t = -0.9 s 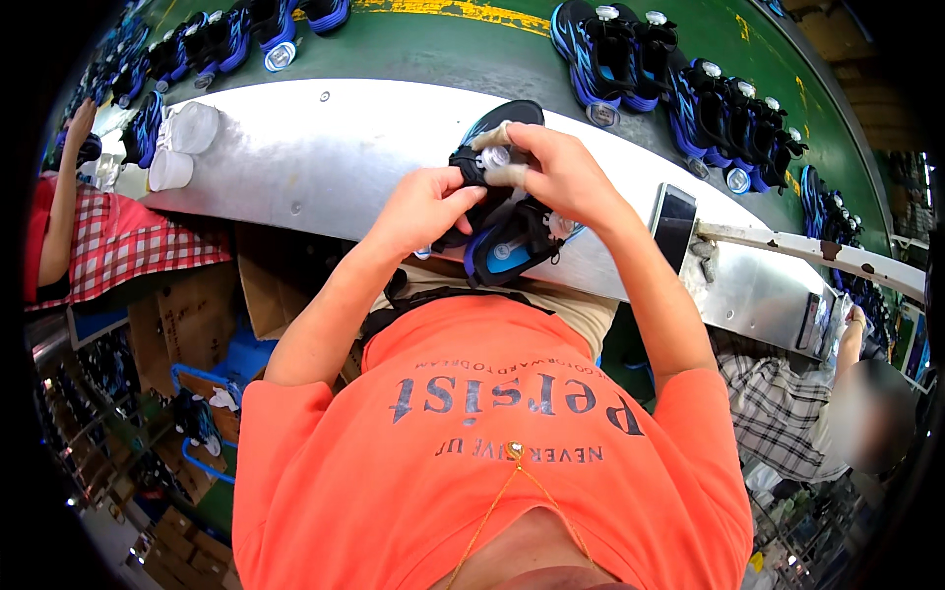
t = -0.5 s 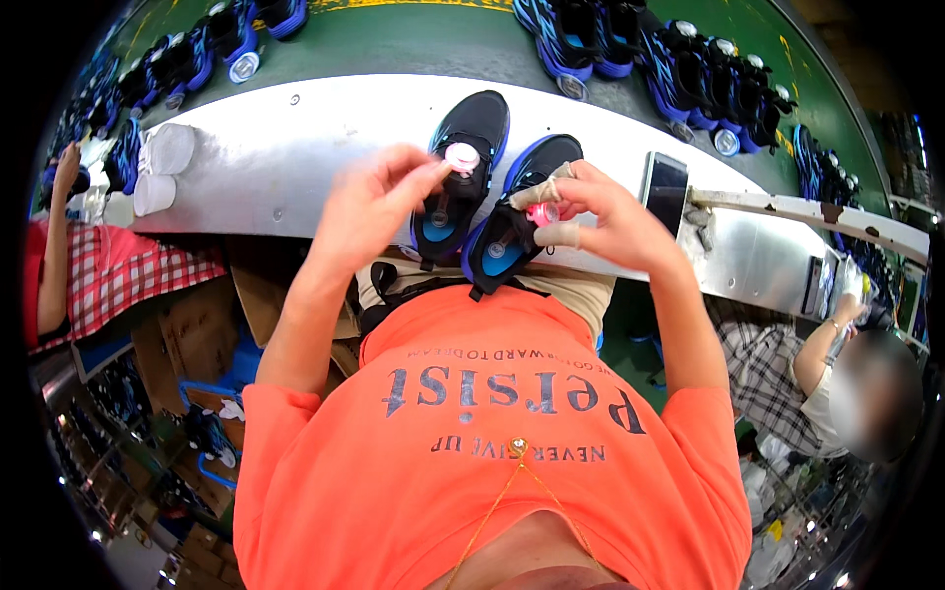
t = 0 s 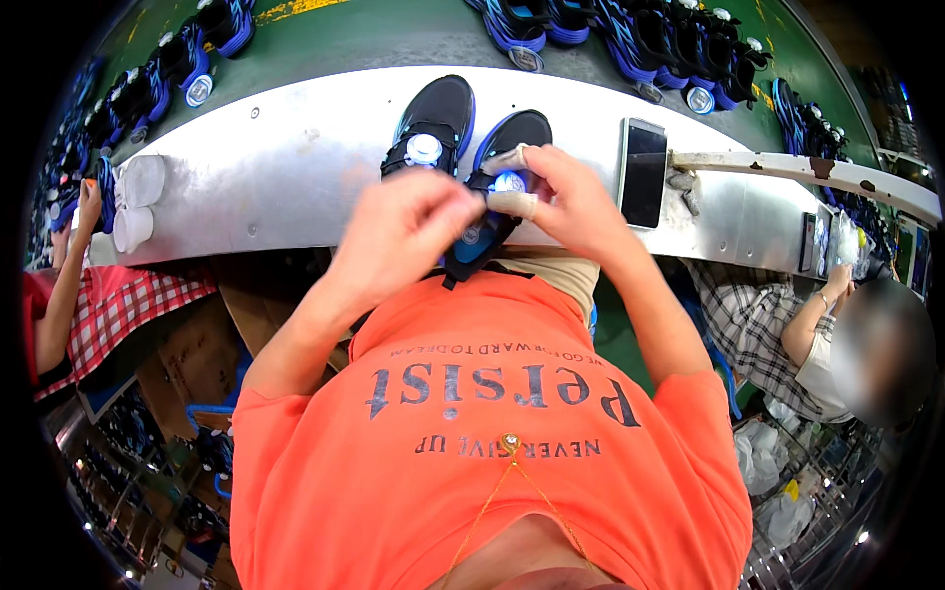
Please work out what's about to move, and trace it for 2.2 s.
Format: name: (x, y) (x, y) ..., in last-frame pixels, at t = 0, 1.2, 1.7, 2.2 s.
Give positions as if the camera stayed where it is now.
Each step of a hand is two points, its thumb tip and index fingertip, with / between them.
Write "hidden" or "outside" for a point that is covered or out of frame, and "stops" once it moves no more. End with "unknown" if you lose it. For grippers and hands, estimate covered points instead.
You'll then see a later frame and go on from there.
left hand: (470, 211)/(464, 204) (496, 228)/(512, 235) (501, 229)/(515, 234) (509, 231)/(523, 240)

